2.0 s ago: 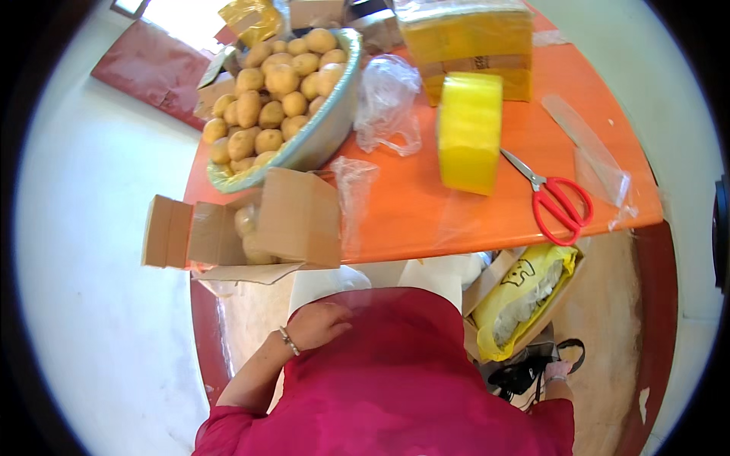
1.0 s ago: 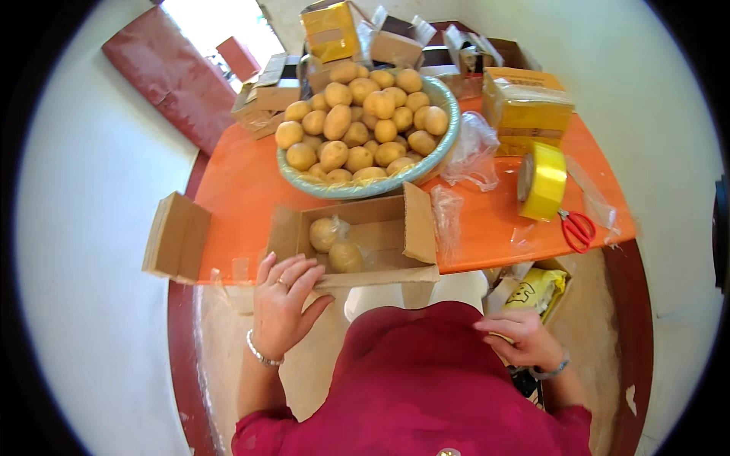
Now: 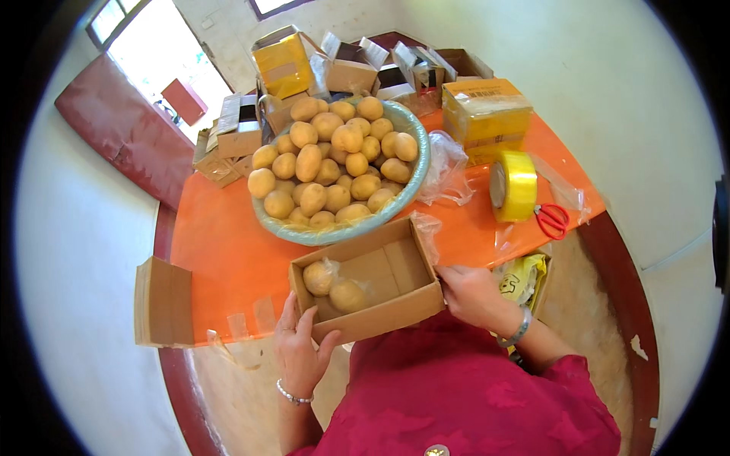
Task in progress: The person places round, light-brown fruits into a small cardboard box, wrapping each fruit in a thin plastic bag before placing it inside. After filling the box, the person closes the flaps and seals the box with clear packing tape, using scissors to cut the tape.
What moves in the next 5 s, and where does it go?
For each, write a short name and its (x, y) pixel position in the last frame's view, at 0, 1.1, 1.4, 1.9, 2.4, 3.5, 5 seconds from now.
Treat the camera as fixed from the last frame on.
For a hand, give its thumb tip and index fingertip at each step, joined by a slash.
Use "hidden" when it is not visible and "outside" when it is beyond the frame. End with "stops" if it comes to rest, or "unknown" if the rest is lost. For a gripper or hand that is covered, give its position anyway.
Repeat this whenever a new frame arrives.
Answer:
small open cardboard box: (365, 282) (349, 280) (351, 278) (347, 283) stops
thin clear plastic bag: (446, 169) (446, 169) (446, 169) (446, 169) (446, 169) (446, 169) (493, 310)
left hand: (334, 332)/(311, 309) (344, 330)/(338, 309) (344, 332)/(340, 310) (364, 372)/(367, 352) (477, 312)/(473, 291) (490, 279)/(494, 276) (444, 316)/(443, 304)
right hand: (447, 285)/(443, 275) (429, 254)/(427, 247) (534, 199)/(535, 187) (546, 209)/(546, 201) (554, 207)/(555, 195) (498, 177)/(492, 170) (543, 298)/(538, 298)

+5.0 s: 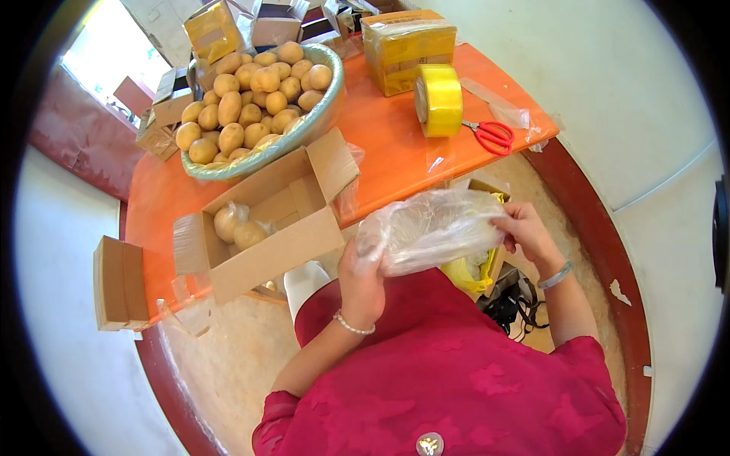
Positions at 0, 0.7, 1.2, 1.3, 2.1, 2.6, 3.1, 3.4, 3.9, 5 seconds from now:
thin clear plastic bag: (431, 230) (410, 258) (394, 269) (389, 270) (389, 249) (403, 265) (407, 266) (417, 267) (400, 286) (400, 242)
round light-brown fruit: (266, 80) (266, 80) (266, 80) (258, 82) (413, 287) (397, 255) (379, 270) (397, 273) (389, 251) (399, 237)
left hand: (379, 246)/(377, 233) (379, 273)/(382, 265) (362, 274)/(365, 270) (361, 275)/(362, 270) (357, 258)/(361, 253) (380, 282)/(374, 257) (393, 281)/(378, 251) (399, 285)/(388, 247) (380, 275)/(366, 241) (419, 247)/(427, 239)
right hand: (495, 221)/(491, 223) (449, 231)/(437, 220) (282, 86)/(267, 72) (274, 85)/(257, 72) (419, 298)/(403, 276) (408, 250)/(394, 241) (421, 245)/(416, 237) (401, 296)/(396, 235) (400, 273)/(393, 247) (413, 259)/(418, 218)

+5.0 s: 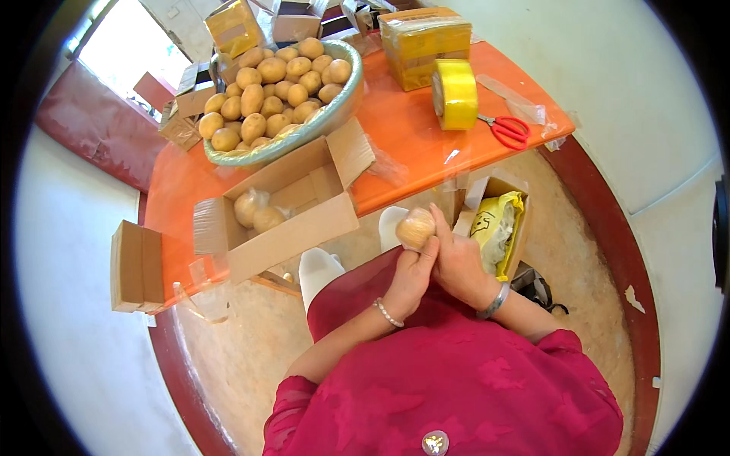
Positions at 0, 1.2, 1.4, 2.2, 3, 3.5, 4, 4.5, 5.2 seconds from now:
thin clear plastic bag: (415, 230) (432, 262) (428, 259) (405, 263) (398, 280) (388, 277) (388, 281) (391, 282) (378, 274)
round light-brown fruit: (415, 228) (440, 264) (440, 256) (409, 263) (412, 277) (398, 276) (400, 285) (396, 282) (384, 277)
left hand: (434, 238)/(443, 231) (410, 260)/(418, 248) (411, 265)/(415, 251) (409, 279)/(402, 251) (395, 306)/(392, 258) (369, 285)/(370, 264) (357, 276)/(354, 251) (399, 301)/(390, 269) (391, 299)/(375, 259)
right hand: (429, 250)/(435, 210) (434, 257)/(438, 260) (435, 234)/(429, 259) (418, 269)/(410, 243) (425, 263)/(397, 261) (406, 251)/(387, 271) (400, 272)/(384, 274) (393, 273)/(391, 263) (391, 275)/(379, 252)

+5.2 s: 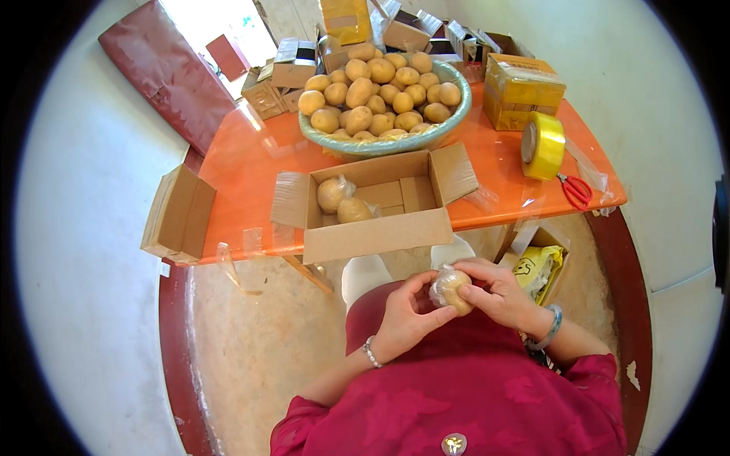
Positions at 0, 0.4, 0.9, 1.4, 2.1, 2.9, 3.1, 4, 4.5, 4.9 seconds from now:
thin clear plastic bag: (449, 288) (446, 276) (377, 187) (371, 193) (374, 187) stops
round light-brown fruit: (454, 292) (454, 283) (380, 190) (372, 196) (379, 191) stops
thin clear plastic bag: hidden hidden hidden hidden hidden hidden hidden hidden (517, 302) (538, 289)
left hand: (456, 313)/(446, 274) (439, 308)/(418, 255) (361, 259)/(357, 228) (360, 259)/(358, 230) (375, 264)/(352, 218) (472, 294)/(485, 273) (481, 292)/(491, 274) (443, 299)/(451, 282) (445, 299)/(454, 282) (479, 308)/(484, 295)
right hand: (461, 292)/(452, 268) (464, 276)/(448, 249) (376, 180)/(382, 181) (377, 191)/(385, 180) (442, 155)/(439, 150) (589, 190)/(585, 188) (602, 206)/(597, 203) (527, 287)/(529, 287) (525, 292)/(522, 292) (555, 280)/(551, 278)

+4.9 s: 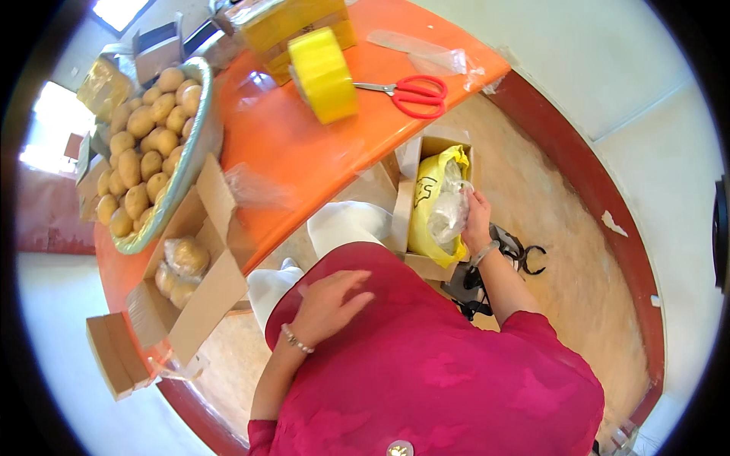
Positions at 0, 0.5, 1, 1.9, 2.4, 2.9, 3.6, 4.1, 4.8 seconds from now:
thin clear plastic bag: (449, 210) (322, 276) (326, 287) (323, 273) (333, 286) (313, 308) (314, 291) (314, 300) (299, 294)
round light-brown fruit: (122, 144) (122, 144) (122, 144) (122, 144) (122, 144) (122, 144) (122, 139) (175, 191) (304, 284)
left hand: (367, 295)/(368, 274) (297, 261)/(306, 253) (280, 271)/(293, 261) (280, 283)/(298, 294) (309, 312)/(308, 308) (287, 316)/(279, 293) (289, 309)/(292, 299) (281, 302)/(290, 298) (326, 335)/(320, 307)
right hand: (466, 191)/(459, 192) (353, 317)/(353, 310) (335, 285)/(323, 261) (353, 245)/(352, 217) (360, 243)/(350, 239) (345, 290)/(326, 277) (123, 128)/(119, 127) (100, 148)/(105, 127) (319, 280)/(304, 267)

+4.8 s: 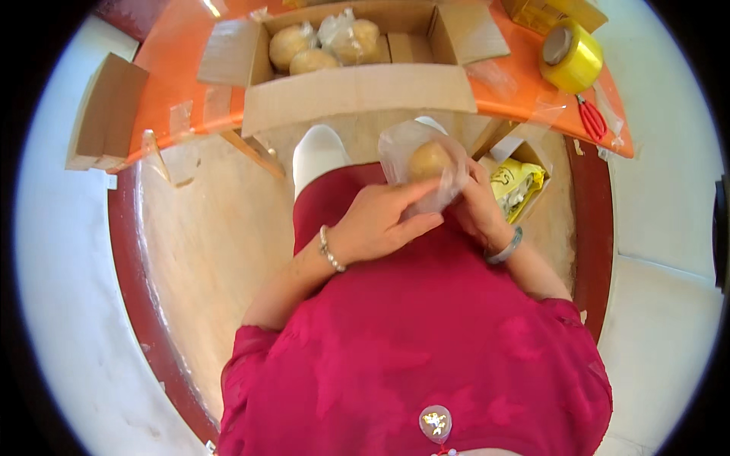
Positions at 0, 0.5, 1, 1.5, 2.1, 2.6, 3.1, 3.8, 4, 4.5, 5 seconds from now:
thin clear plastic bag: (422, 166) (424, 185) (414, 173) (429, 191) (412, 170) (413, 182) (410, 206) (441, 192) (440, 188) (432, 174) (425, 172)
round light-brown fruit: (430, 162) (430, 162) (384, 152) (421, 176) (402, 145) (378, 152) (389, 155) (446, 194) (444, 191) (432, 171) (417, 173)
left hand: (433, 220)/(440, 191) (414, 186)/(411, 144) (395, 173)/(385, 127) (414, 197)/(431, 157) (409, 175)/(401, 138) (399, 173)/(400, 137) (412, 178)/(419, 176) (418, 191)/(423, 176) (412, 184)/(418, 167) (424, 183)/(441, 179) (413, 178)/(423, 164)
right hand: (447, 169)/(432, 149) (451, 173)/(428, 161) (430, 208)/(423, 183) (424, 199)/(441, 127) (425, 169)/(436, 171) (429, 212)/(433, 192) (451, 222)/(445, 206) (449, 198)/(434, 189) (448, 184)/(433, 187) (420, 192)/(439, 167) (439, 185)/(430, 165)

